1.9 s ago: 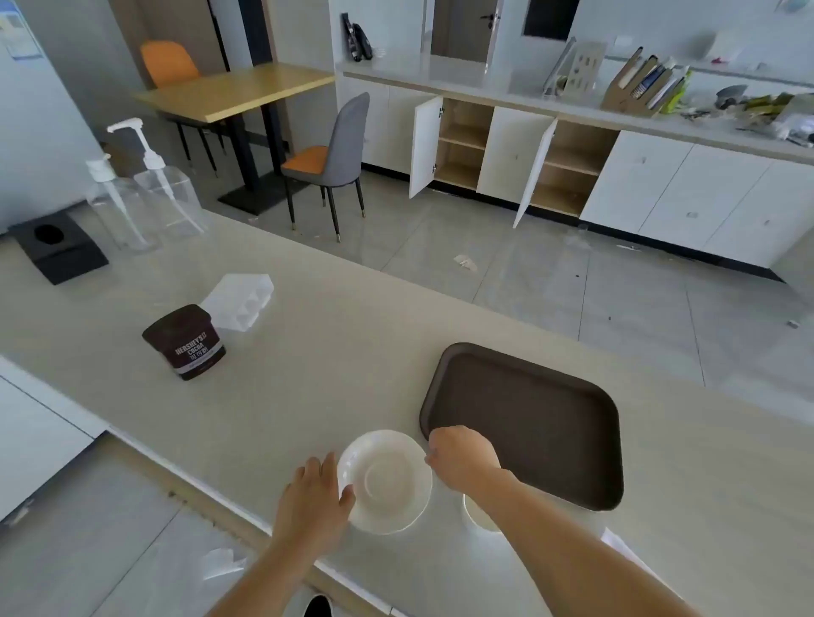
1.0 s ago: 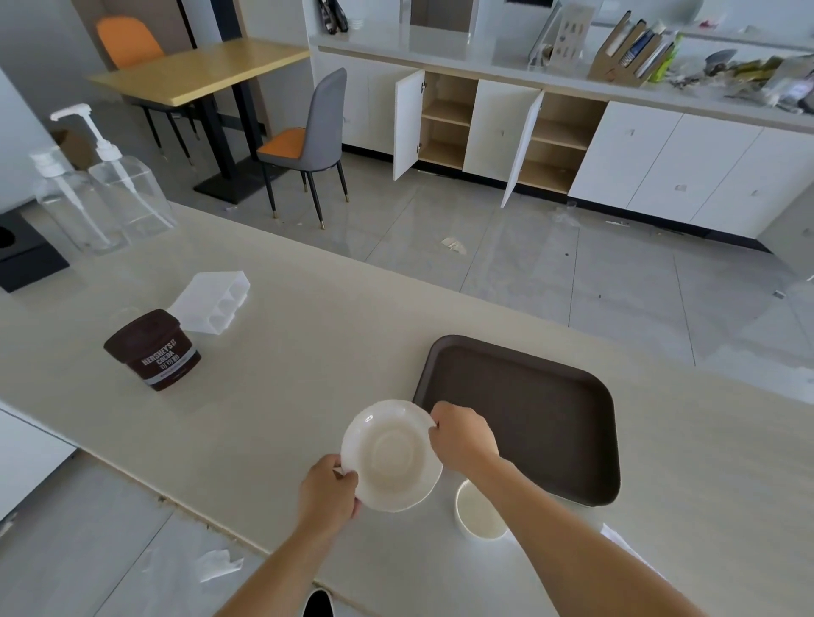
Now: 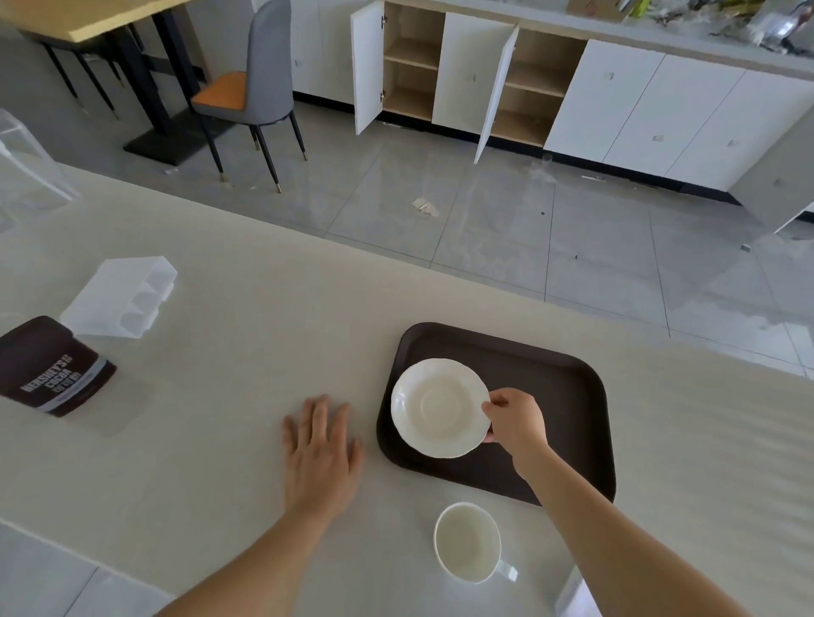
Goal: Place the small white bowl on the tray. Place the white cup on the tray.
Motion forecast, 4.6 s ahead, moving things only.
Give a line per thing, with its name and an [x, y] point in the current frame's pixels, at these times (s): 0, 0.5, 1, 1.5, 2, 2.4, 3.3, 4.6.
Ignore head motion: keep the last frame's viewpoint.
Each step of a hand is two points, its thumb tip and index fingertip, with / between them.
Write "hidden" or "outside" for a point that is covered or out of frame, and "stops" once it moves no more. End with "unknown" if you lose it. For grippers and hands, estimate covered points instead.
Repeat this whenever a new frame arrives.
small white shallow bowl: [440, 407] [439, 385] [441, 381] [440, 372] [440, 376] stops
white cup with handle: [468, 542] [468, 542] [468, 542] [468, 542] [468, 542] [468, 542] [465, 541] [501, 436]
right hand: [491, 406]/[481, 403] [488, 388]/[479, 385] [488, 384]/[482, 379] [489, 377]/[483, 373] [485, 387]/[482, 382] [480, 399]/[482, 399] [503, 586]/[498, 548] [534, 453]/[529, 447]

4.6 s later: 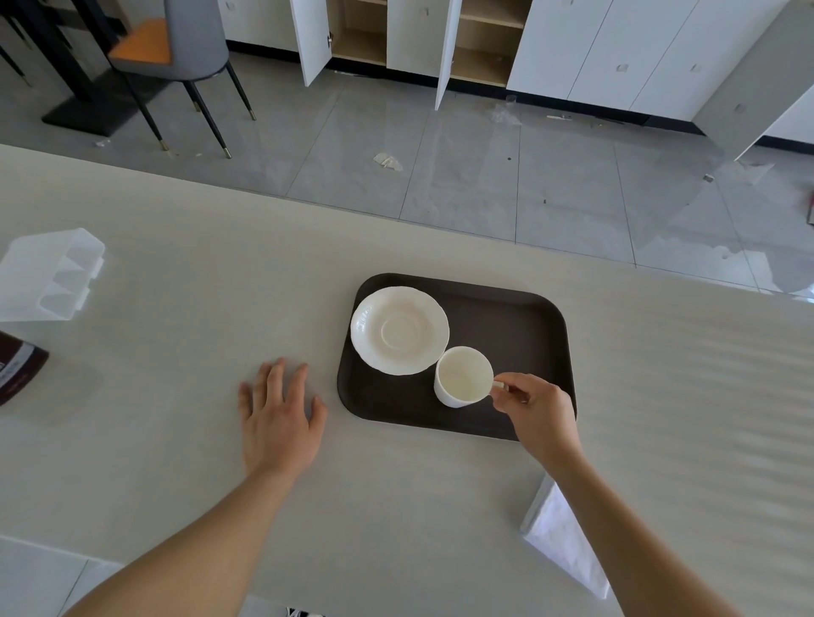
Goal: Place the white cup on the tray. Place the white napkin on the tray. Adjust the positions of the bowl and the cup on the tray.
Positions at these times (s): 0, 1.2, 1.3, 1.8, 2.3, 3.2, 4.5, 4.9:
folded white napkin: [568, 536] [568, 536] [568, 536] [590, 555] [599, 431] [562, 390] [522, 376] [522, 376]
right hand: [495, 390]/[491, 385] [559, 464]/[568, 439] [557, 495]/[578, 452] [559, 508]/[592, 512] [582, 398]/[602, 402] [560, 395]/[598, 350] [444, 319]/[446, 323] [449, 305]/[442, 307]

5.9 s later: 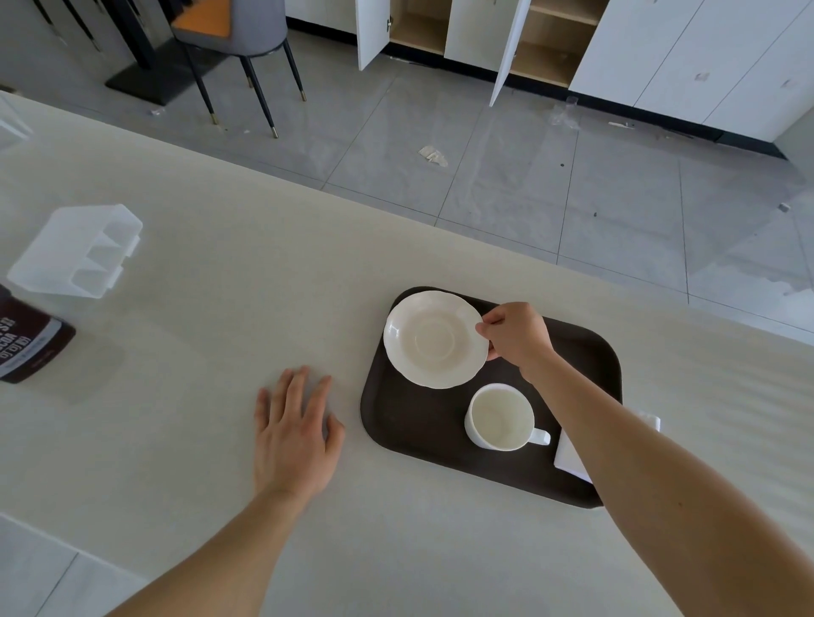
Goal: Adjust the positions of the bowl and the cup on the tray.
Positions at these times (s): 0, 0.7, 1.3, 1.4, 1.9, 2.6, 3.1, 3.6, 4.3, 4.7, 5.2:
white cup with handle: [500, 417] [500, 417] [500, 417] [500, 417] [500, 416] [524, 371] [526, 357] [524, 351] stops
right hand: [483, 327]/[478, 330] [482, 325]/[479, 326] [522, 339]/[511, 339] [546, 370]/[534, 366] [538, 437]/[534, 433] [554, 392]/[553, 397] [528, 387]/[532, 406] [510, 376]/[513, 395] [507, 377]/[548, 364] [508, 374]/[535, 359] [583, 423]/[595, 407]

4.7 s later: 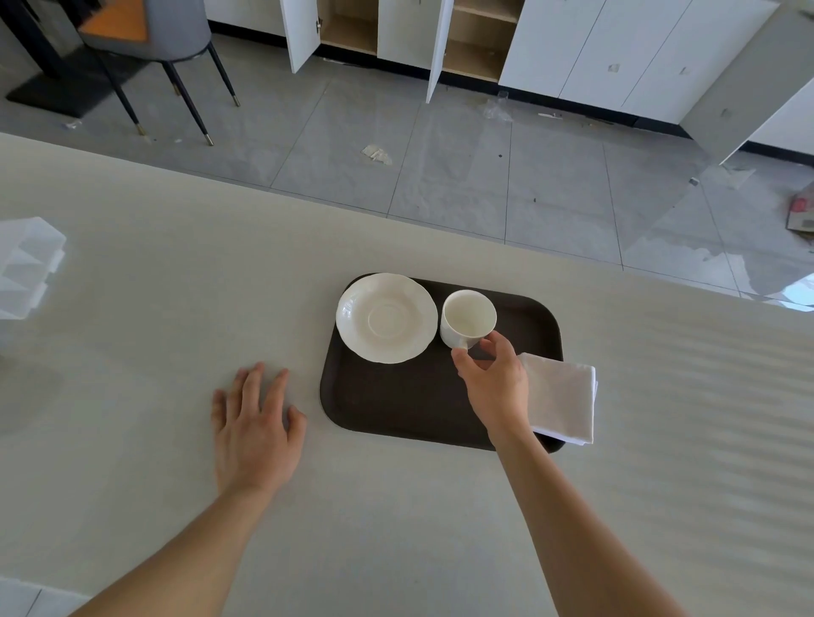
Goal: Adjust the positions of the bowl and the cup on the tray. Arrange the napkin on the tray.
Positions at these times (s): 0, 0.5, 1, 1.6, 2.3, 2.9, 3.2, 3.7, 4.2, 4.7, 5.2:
folded white napkin: [556, 398] [556, 398] [563, 402] [553, 378] [553, 373] [543, 354] [540, 348] [535, 339] [528, 339] [522, 335] [510, 334]
left hand: [284, 412]/[277, 379] [285, 413]/[277, 380] [287, 413]/[278, 379] [437, 422]/[443, 403] [499, 394]/[497, 391] [485, 404]/[501, 398] [488, 400]/[501, 392] [497, 401]/[506, 373] [499, 403]/[501, 374] [516, 399]/[515, 358] [518, 403]/[513, 359]
right hand: [457, 344]/[481, 328] [528, 380]/[537, 364] [577, 406]/[579, 423] [548, 377]/[564, 372] [548, 410]/[554, 382] [549, 389]/[555, 373] [549, 388]/[550, 371] [549, 374]/[550, 361] [541, 371]/[549, 367] [534, 344]/[544, 312] [520, 342]/[516, 309]

